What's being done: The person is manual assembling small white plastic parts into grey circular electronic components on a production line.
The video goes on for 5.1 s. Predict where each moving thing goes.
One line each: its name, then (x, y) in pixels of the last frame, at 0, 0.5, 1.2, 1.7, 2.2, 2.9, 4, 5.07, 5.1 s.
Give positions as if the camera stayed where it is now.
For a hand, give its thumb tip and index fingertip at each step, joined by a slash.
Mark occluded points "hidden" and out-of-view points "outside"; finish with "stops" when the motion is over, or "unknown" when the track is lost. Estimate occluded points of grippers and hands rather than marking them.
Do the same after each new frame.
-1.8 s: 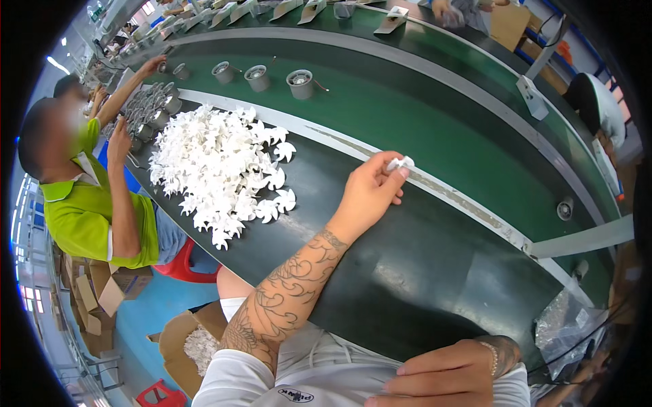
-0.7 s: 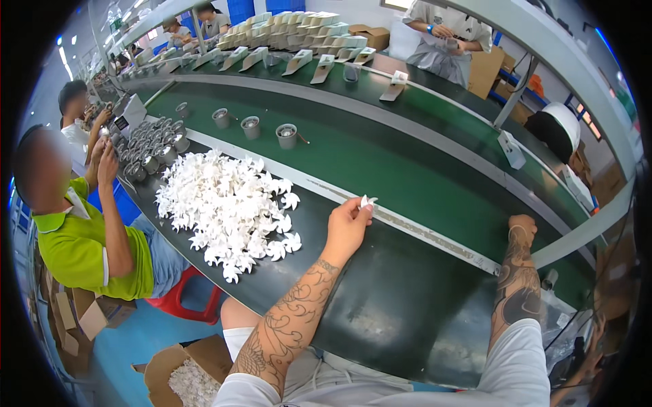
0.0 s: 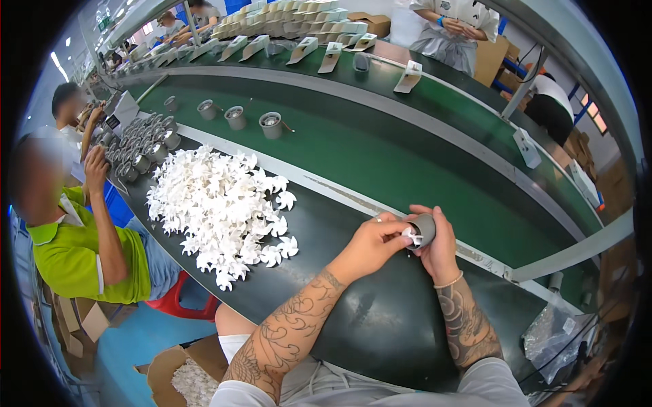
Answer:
grey cylindrical motor housing: (421, 230) (414, 234) (413, 234) (411, 238) (416, 235) (373, 160) stops
grey cylindrical motor housing: hidden hidden hidden hidden hidden hidden (528, 294) (423, 238) (423, 239)
white plastic fan blade: hidden hidden hidden hidden hidden hidden (369, 213) (413, 246) (413, 247)
left hand: (407, 240)/(412, 232) (405, 244)/(408, 233) (407, 243)/(406, 236) (407, 245)/(395, 241) (412, 240)/(409, 224) (350, 218)/(357, 204) (369, 217)/(371, 205) (407, 244)/(408, 239) (406, 244)/(407, 239)
right hand: (437, 205)/(412, 207) (429, 207)/(403, 210) (425, 211)/(403, 213) (421, 213)/(400, 215) (428, 209)/(413, 213) (454, 218)/(459, 193) (532, 290)/(529, 290) (435, 219)/(412, 216) (435, 220)/(412, 216)

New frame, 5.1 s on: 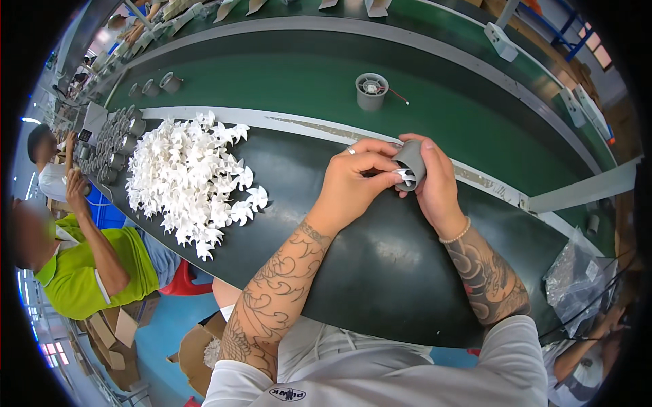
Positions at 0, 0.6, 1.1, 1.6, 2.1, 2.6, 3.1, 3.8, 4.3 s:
grey cylindrical motor housing: (410, 165) (403, 168) (405, 167) (453, 119) (441, 112) (401, 102) stops
grey cylindrical motor housing: hidden hidden hidden hidden hidden (598, 227) (598, 227) (574, 206) (464, 173)
white plastic fan blade: hidden hidden hidden hidden hidden hidden (355, 140) (385, 145) (383, 133)
left hand: (395, 174)/(396, 167) (395, 176)/(385, 171) (398, 180)/(399, 148) (361, 159)/(351, 147) (298, 202)/(298, 186) (392, 159)/(399, 141) (362, 145)/(354, 124) (386, 149)/(382, 138) (385, 139)/(383, 137)
right hand: (428, 141)/(400, 140) (417, 142)/(396, 143) (425, 139)/(396, 142) (456, 131)/(460, 111) (455, 128)/(457, 108) (460, 133)/(455, 117) (572, 236)/(574, 241) (586, 202)/(583, 196) (490, 150)/(453, 141)

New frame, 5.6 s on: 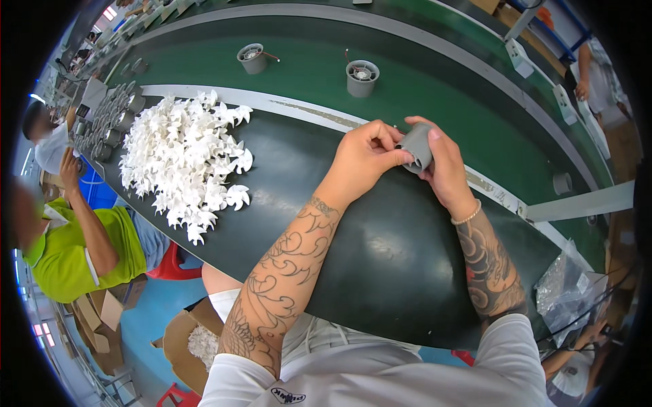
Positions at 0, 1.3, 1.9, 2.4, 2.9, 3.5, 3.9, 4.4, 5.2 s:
grey cylindrical motor housing: (416, 149) (421, 100) stops
grey cylindrical motor housing: (562, 183) (562, 183) (542, 148) (457, 121) (401, 148) (401, 158) (403, 156) (403, 157) (397, 154)
white plastic fan blade: hidden (342, 181) (352, 147) (360, 121) (373, 130) (396, 167) (396, 165) (394, 165) (388, 162)
left hand: (407, 157)/(393, 149) (344, 192)/(341, 175) (356, 157)/(350, 144) (361, 126)/(365, 122) (376, 138)/(377, 125) (389, 169)/(389, 161) (390, 169)/(385, 164) (389, 168)/(382, 163) (384, 162)/(369, 142)
right hand: (431, 127)/(405, 126) (539, 130)/(554, 128) (533, 145)/(545, 144) (443, 137)/(454, 104) (421, 134)/(404, 126) (423, 128)/(388, 127) (422, 123)/(386, 123) (418, 124)/(383, 129) (408, 124)/(386, 136)

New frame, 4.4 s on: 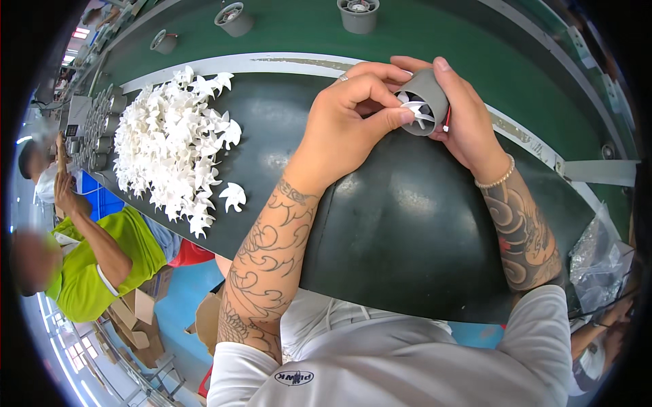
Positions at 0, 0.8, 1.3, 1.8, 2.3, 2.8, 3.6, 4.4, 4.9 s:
grey cylindrical motor housing: (423, 102) (414, 98) (447, 42) (410, 24) stops
grey cylindrical motor housing: (608, 152) (608, 152) (608, 152) (608, 152) (608, 152) (579, 125) (467, 69) (437, 88) (431, 93)
white plastic fan blade: (232, 196) (232, 196) (281, 161) (339, 126) (395, 97) (394, 84) (403, 67) (429, 101) (420, 102)
left hand: (408, 116)/(399, 110) (401, 109)/(379, 86) (258, 197)/(243, 186) (386, 125)/(375, 117) (391, 106)/(396, 85) (399, 95)/(393, 81) (412, 77)/(411, 65) (418, 109)/(421, 96) (415, 106)/(402, 99)
right hand: (438, 60)/(394, 70) (425, 61)/(399, 78) (458, 59)/(456, 27) (444, 56)/(442, 45) (471, 54)/(469, 44) (596, 100)/(598, 111) (490, 59)/(462, 55) (452, 59)/(419, 74) (447, 64)/(423, 77)

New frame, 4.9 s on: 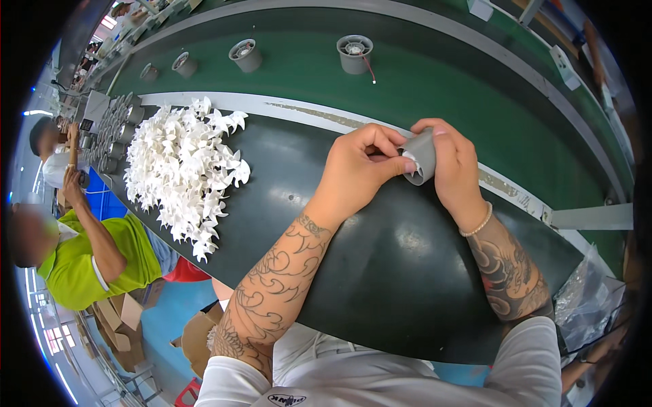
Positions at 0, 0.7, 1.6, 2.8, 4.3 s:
grey cylindrical motor housing: (420, 157) (439, 118) (119, 135) stops
white plastic fan blade: hidden hidden (374, 132) (358, 112) (323, 104)
left hand: (407, 164)/(396, 158) (329, 148)/(301, 131) (369, 145)/(360, 133) (358, 116)/(359, 119) (323, 106)/(324, 113)
right hand: (439, 126)/(418, 136) (443, 120)/(438, 98) (421, 127)/(418, 118) (408, 148)/(402, 133) (400, 172)/(393, 165)

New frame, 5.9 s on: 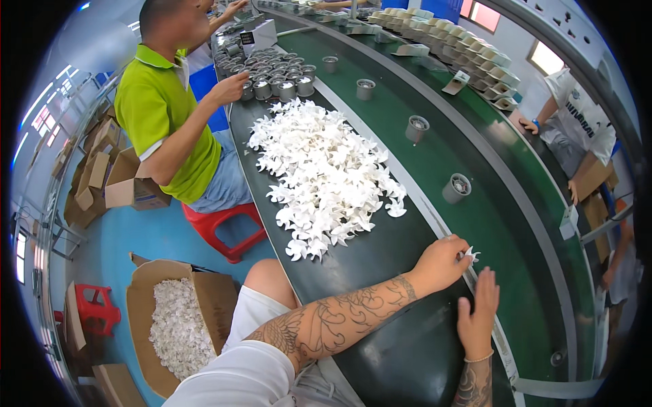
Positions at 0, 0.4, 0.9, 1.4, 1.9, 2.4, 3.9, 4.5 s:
grey cylindrical motor housing: (558, 358) (558, 358) (558, 358) (558, 358) (558, 358) (558, 358) (558, 358) (508, 295)
white plastic fan blade: (470, 255) (471, 257) (471, 258) (471, 259) (471, 259) (471, 259) (456, 245) (474, 270)
left hand: (467, 258)/(464, 252) (467, 261)/(463, 256) (468, 261)/(463, 255) (467, 262)/(463, 258) (468, 262)/(463, 257) (469, 262)/(466, 255) (454, 247)/(454, 240) (470, 273)/(474, 268)
right hand: (464, 300)/(481, 272) (472, 295)/(492, 274) (471, 296)/(482, 283) (473, 296)/(482, 283) (475, 295)/(488, 281) (469, 297)/(483, 278) (503, 281)/(526, 272) (517, 294)/(512, 287)

